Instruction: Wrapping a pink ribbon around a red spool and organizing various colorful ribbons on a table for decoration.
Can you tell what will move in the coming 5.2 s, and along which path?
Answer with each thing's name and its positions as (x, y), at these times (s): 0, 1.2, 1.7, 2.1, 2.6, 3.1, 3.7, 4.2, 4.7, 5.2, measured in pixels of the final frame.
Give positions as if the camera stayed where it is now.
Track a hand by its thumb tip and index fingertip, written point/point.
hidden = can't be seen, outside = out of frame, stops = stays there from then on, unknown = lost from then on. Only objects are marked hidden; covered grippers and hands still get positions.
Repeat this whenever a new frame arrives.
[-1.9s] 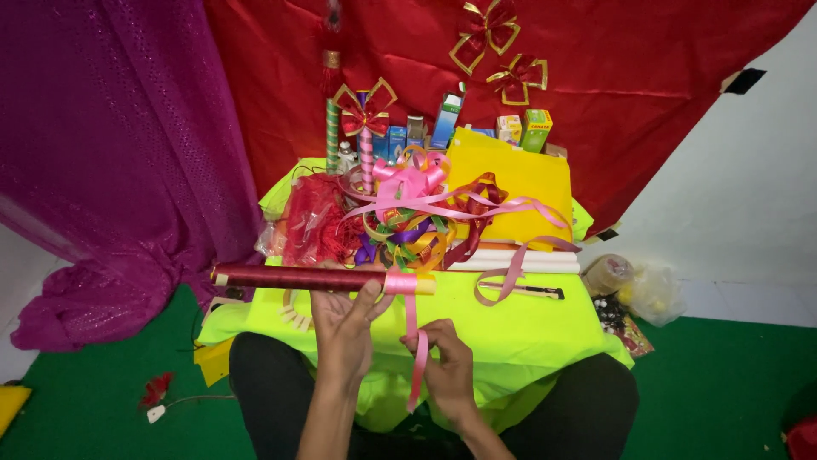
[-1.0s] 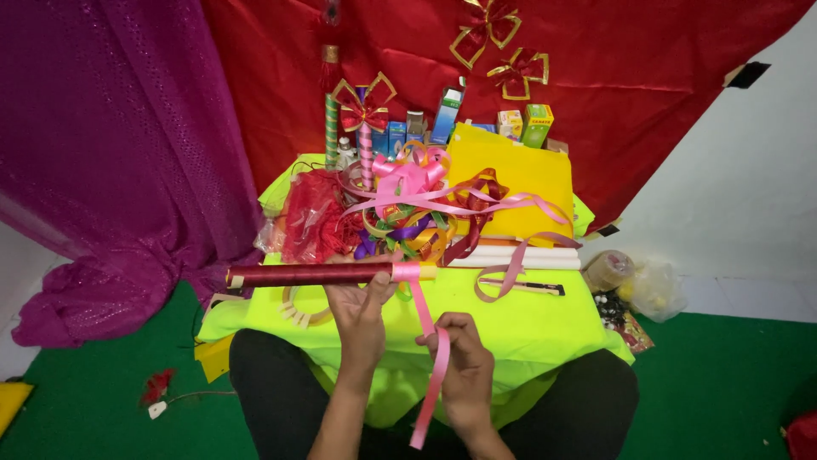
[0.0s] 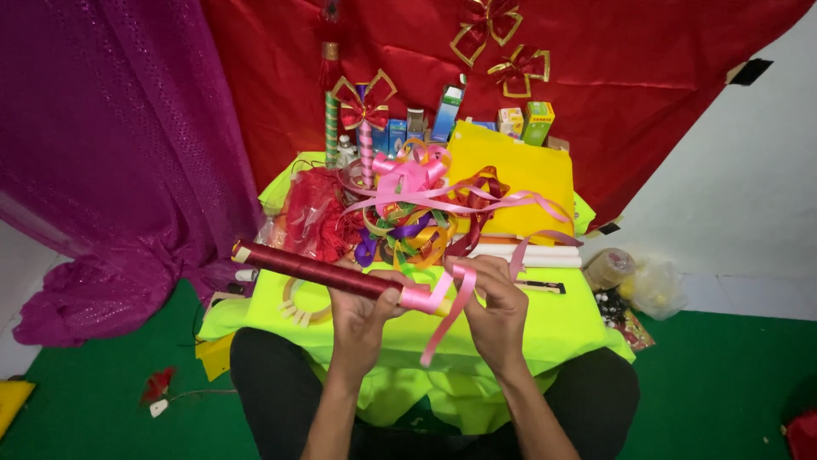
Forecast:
maroon ribbon-wrapped tube: (340, 277) (339, 292) (328, 289) (331, 290) (329, 299) (338, 297) (343, 298) (342, 301) (350, 301) (350, 303)
pink satin ribbon strip: (448, 279) (433, 289) (439, 281) (443, 287) (438, 286) (451, 286) (450, 288) (443, 297) (448, 299) (427, 325)
left hand: (395, 293)/(362, 259) (407, 322)/(364, 272) (412, 323)/(371, 282) (409, 323)/(371, 286) (410, 331)/(371, 292) (421, 327)/(398, 294) (423, 329)/(412, 309) (414, 343)/(405, 320) (412, 344)/(406, 324) (419, 344)/(411, 320)
right hand: (447, 288)/(447, 264) (440, 309)/(430, 278) (432, 318)/(434, 283) (433, 327)/(433, 279) (430, 334)/(438, 268) (431, 337)/(456, 261) (423, 337)/(450, 267) (518, 254)/(474, 239) (495, 249)/(480, 248) (445, 365)/(427, 303)

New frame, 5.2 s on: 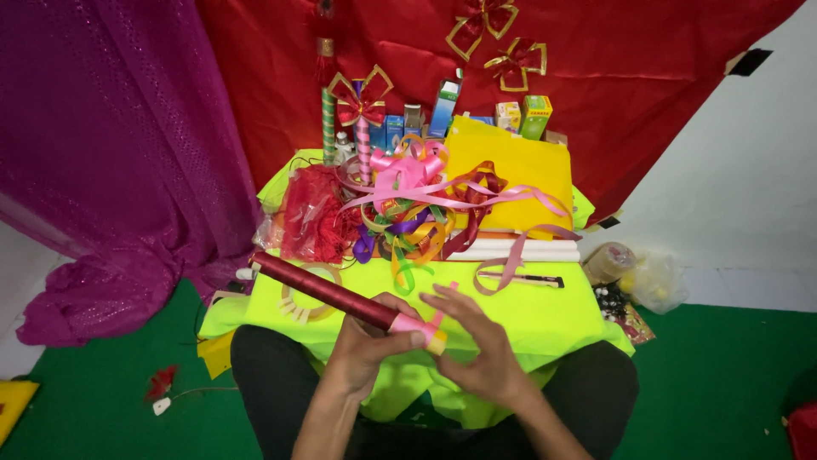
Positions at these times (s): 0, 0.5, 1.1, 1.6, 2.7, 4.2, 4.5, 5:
maroon ribbon-wrapped tube: (347, 302) (344, 312) (334, 308) (334, 309) (335, 311) (324, 311) stops
pink satin ribbon strip: (425, 323) (427, 330) (421, 315) (424, 314) (445, 308) (414, 317) (421, 327) (421, 330)
left hand: (417, 342)/(409, 318) (424, 351)/(414, 324) (418, 327)/(405, 308) (418, 319)/(403, 297) (422, 329)/(411, 309) (405, 319)/(394, 297) (409, 313)/(397, 294) (409, 307)/(399, 286)
right hand: (443, 363)/(425, 301) (444, 331)/(433, 316) (423, 346)/(415, 344) (433, 345)/(421, 351) (462, 311)/(443, 292) (412, 345)/(410, 341) (418, 354)/(409, 351) (415, 358)/(411, 343)

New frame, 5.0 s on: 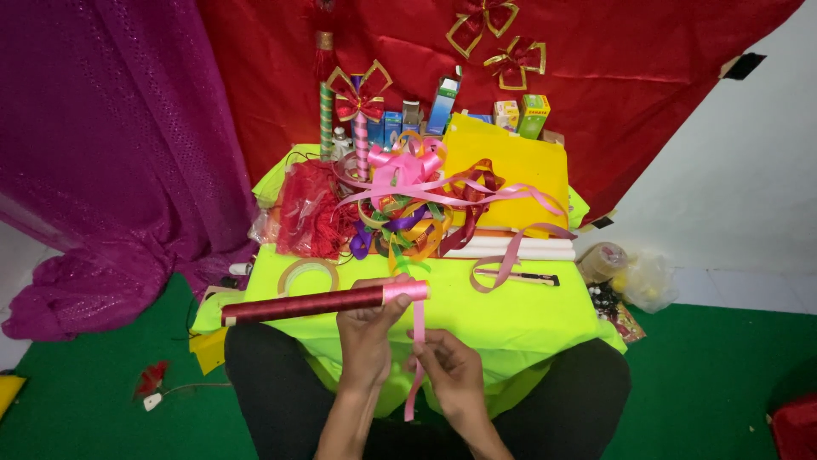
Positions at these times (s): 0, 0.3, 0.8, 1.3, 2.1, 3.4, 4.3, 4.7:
maroon ribbon-wrapped tube: (325, 303) (325, 300) (331, 299) (337, 310) (333, 313) (335, 317) (337, 310) (335, 310)
pink satin ribbon strip: (419, 325) (417, 327) (422, 326) (431, 300) (415, 308) stops
left hand: (408, 301)/(397, 280) (405, 295)/(393, 278) (406, 300)/(398, 284) (419, 318)/(405, 296) (412, 323)/(403, 301) (415, 322)/(406, 303) (414, 330)/(401, 298) (408, 318)/(399, 300)
right hand: (413, 352)/(408, 337) (417, 372)/(415, 358) (429, 370)/(422, 353) (440, 284)/(432, 274) (415, 308)/(410, 301) (432, 311)/(419, 313) (423, 314)/(435, 255) (416, 323)/(428, 278)

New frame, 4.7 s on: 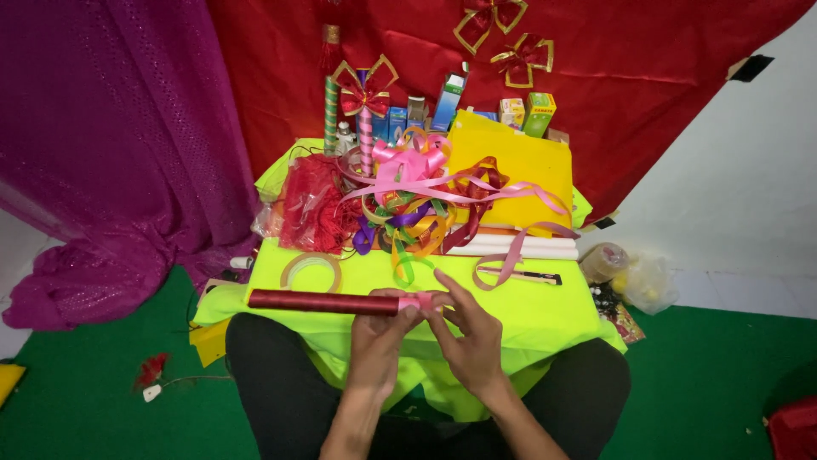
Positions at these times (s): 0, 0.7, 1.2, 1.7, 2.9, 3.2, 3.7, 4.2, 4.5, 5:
maroon ribbon-wrapped tube: (342, 303) (328, 348) (338, 318) (330, 334) (328, 310) (327, 312) (323, 292) (235, 211) (239, 203) (242, 197)
pink satin ribbon strip: (417, 303) (427, 334) (426, 321) (426, 328) (420, 319) (416, 319) (401, 303) (317, 230) (320, 221) (320, 219)
left hand: (415, 312)/(406, 294) (422, 353)/(405, 333) (425, 335)/(401, 308) (427, 343)/(406, 315) (429, 336)/(408, 302) (426, 334)/(406, 305) (407, 316)/(384, 289) (325, 239)/(301, 218) (327, 232)/(305, 210) (327, 226)/(306, 204)
right hand: (423, 317)/(437, 272) (442, 348)/(444, 342) (441, 343)/(448, 332) (437, 355)/(442, 348) (431, 336)/(438, 317) (429, 336)/(434, 320) (439, 314)/(427, 293) (346, 293)/(343, 288) (308, 287)/(307, 287) (293, 273)/(299, 276)

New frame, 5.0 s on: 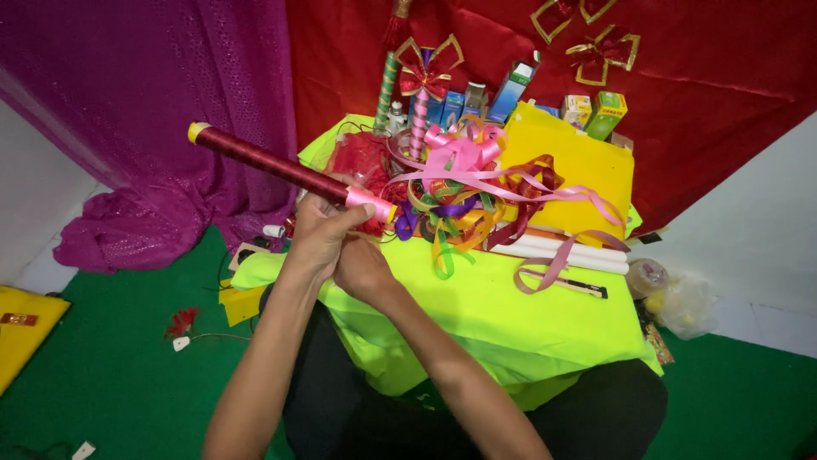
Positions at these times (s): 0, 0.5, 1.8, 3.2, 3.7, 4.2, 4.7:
maroon ribbon-wrapped tube: (294, 174) (296, 173) (322, 265) (319, 274) (329, 271) (352, 267) (381, 256)
pink satin ribbon strip: (369, 204) (369, 204) (435, 259) (434, 261) (438, 263) (443, 258) (452, 260)
left hand: (376, 213)/(356, 188) (378, 214)/(358, 190) (451, 269)/(411, 249) (449, 277)/(416, 245) (455, 280)/(421, 250) (466, 273)/(440, 252) (470, 276)/(453, 253)
right hand: (332, 256)/(336, 258) (313, 231)/(313, 224) (455, 270)/(454, 264) (457, 267)/(458, 257) (458, 268)/(462, 258) (464, 255)/(487, 248) (469, 256)/(486, 255)

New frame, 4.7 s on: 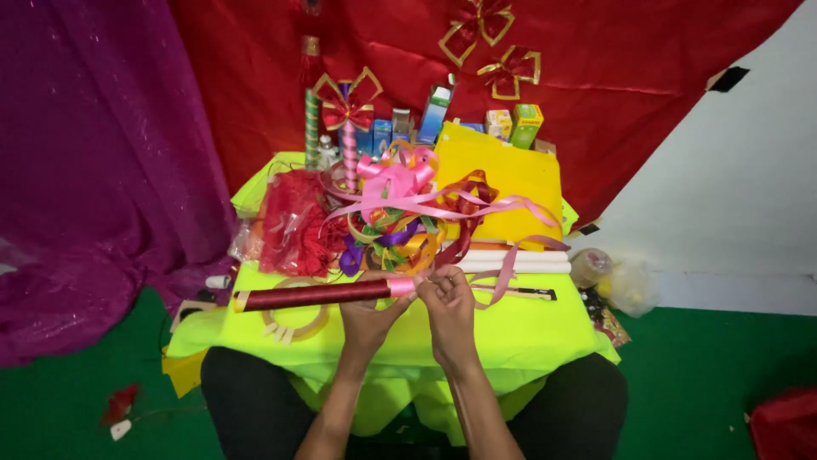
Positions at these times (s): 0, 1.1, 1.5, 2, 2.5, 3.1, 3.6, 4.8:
maroon ribbon-wrapped tube: (328, 294) (339, 275) (339, 276) (342, 281) (341, 280) (339, 272) (342, 275) (342, 289)
left hand: (420, 299)/(401, 279) (413, 284)/(374, 264) (413, 286)/(377, 266) (416, 289)/(381, 273) (415, 289)/(382, 272) (416, 289)/(382, 265) (422, 292)/(408, 274) (421, 297)/(411, 281)
right hand: (416, 280)/(433, 276) (411, 282)/(406, 287) (417, 282)/(409, 289) (417, 280)/(412, 287) (414, 274)/(412, 285) (418, 275)/(414, 289) (425, 272)/(421, 287) (417, 274)/(413, 286)

